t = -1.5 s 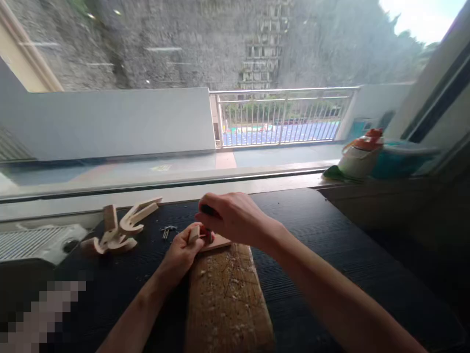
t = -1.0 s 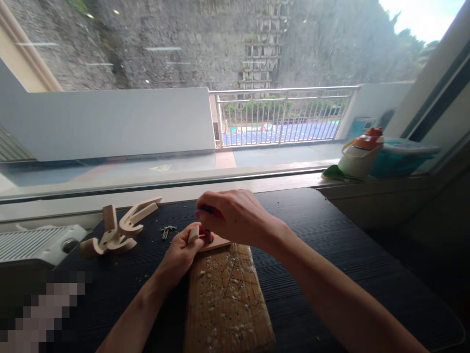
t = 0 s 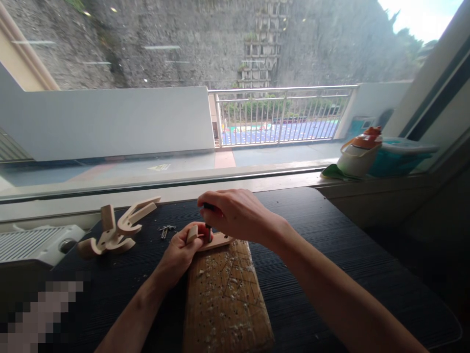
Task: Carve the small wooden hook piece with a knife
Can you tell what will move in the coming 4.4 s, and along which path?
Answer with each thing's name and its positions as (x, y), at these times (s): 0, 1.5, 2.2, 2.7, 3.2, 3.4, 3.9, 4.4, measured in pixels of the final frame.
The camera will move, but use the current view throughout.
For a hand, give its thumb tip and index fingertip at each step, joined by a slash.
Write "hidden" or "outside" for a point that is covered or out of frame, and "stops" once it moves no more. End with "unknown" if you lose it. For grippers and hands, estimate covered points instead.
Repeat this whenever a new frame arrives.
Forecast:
left hand: (206, 236)/(209, 230) (207, 237)/(209, 234) (205, 237)/(208, 232) (207, 236)/(208, 230) (206, 236)/(209, 231) (207, 236)/(209, 233) (209, 236)/(211, 234) (211, 247)/(212, 236)
right hand: (205, 210)/(201, 210) (198, 211)/(212, 207) (204, 207)/(212, 205) (203, 211)/(204, 207) (202, 207)/(212, 206) (199, 211)/(212, 208) (205, 208)/(206, 212) (196, 208)/(206, 208)

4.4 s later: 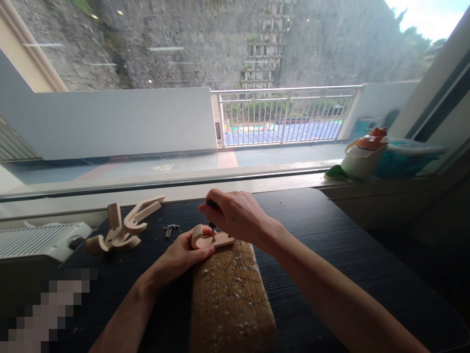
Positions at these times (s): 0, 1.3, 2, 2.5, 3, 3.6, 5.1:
black and red screwdriver: (212, 214) (212, 221) (215, 216) (215, 216) (221, 219) (222, 220) (217, 220)
small wooden hook: (214, 240) (214, 244) (215, 244) (216, 243) (224, 246) stops
left hand: (215, 246)/(216, 235) (217, 251)/(219, 239) (218, 250)/(219, 238) (218, 250)/(218, 239) (223, 256)/(222, 246) stops
right hand: (201, 207)/(211, 207) (207, 213)/(210, 218) (213, 212)/(207, 214) (206, 210)/(215, 210) (222, 216)/(218, 217) (213, 216)/(227, 220) (204, 218)/(218, 218)

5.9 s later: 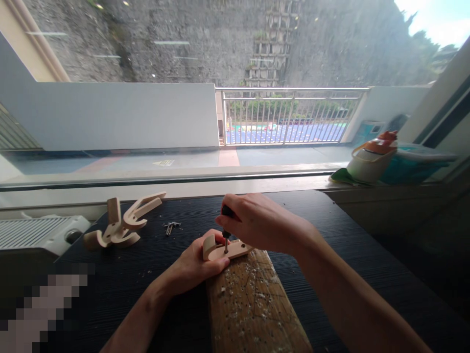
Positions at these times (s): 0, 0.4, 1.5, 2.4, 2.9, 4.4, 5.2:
right hand: (220, 217)/(230, 221) (223, 225)/(217, 220) (224, 215)/(225, 224) (226, 219)/(232, 230) (219, 214)/(233, 220) (232, 217)/(222, 220) (227, 218)/(220, 216)

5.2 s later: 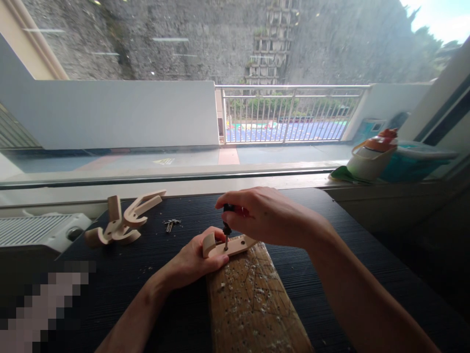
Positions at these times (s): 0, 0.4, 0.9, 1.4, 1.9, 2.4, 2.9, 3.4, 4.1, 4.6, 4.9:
black and red screwdriver: (228, 219) (227, 220) (227, 219) (230, 218) (231, 219) (229, 217) (226, 223) (217, 232) (212, 232) (217, 228) (215, 229)
right hand: (226, 215)/(219, 213) (224, 213)/(224, 219) (215, 216)/(227, 219) (223, 211)/(230, 216) (226, 218)/(222, 219) (218, 211)/(232, 215) (227, 215)/(225, 218) (218, 233)/(229, 237) (215, 230)/(220, 235) (210, 225)/(227, 222) (216, 225)/(221, 228)

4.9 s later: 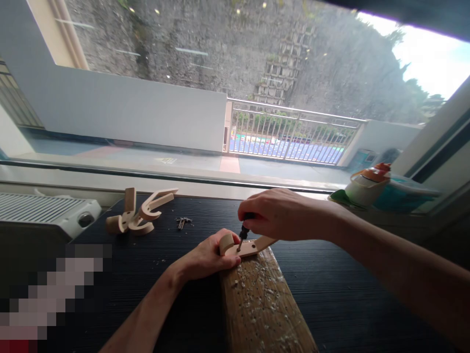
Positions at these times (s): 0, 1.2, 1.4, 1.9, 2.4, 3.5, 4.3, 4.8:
right hand: (248, 223)/(248, 227) (247, 221)/(249, 229) (245, 219)/(250, 224) (243, 220)/(244, 222) (238, 216)/(248, 218) (239, 218)/(251, 225) (241, 215)/(255, 220) (246, 221)/(250, 229)

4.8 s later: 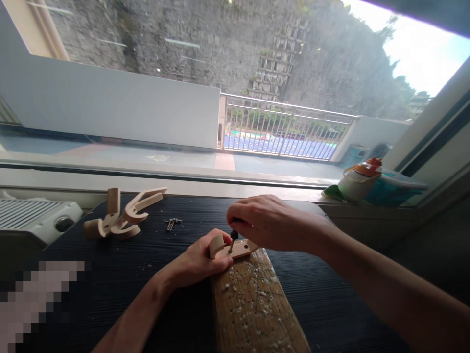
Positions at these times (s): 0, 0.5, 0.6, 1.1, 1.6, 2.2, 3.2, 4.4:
black and red screwdriver: (235, 230) (241, 207) (242, 210) (240, 219) (239, 220) (264, 215) (243, 219) (233, 228)
left hand: (231, 261)/(230, 247) (230, 258)/(229, 249) (230, 258)/(230, 248) (227, 256)/(229, 247) (226, 257)/(230, 248) (236, 261)/(242, 244) (235, 257)/(239, 249) (234, 259)/(237, 249)
right hand: (235, 222)/(240, 230) (236, 198)/(240, 205) (237, 202)/(241, 207) (235, 215)/(239, 218) (235, 217)/(239, 219) (252, 198)/(264, 208) (237, 207)/(243, 216) (238, 230)/(236, 234)

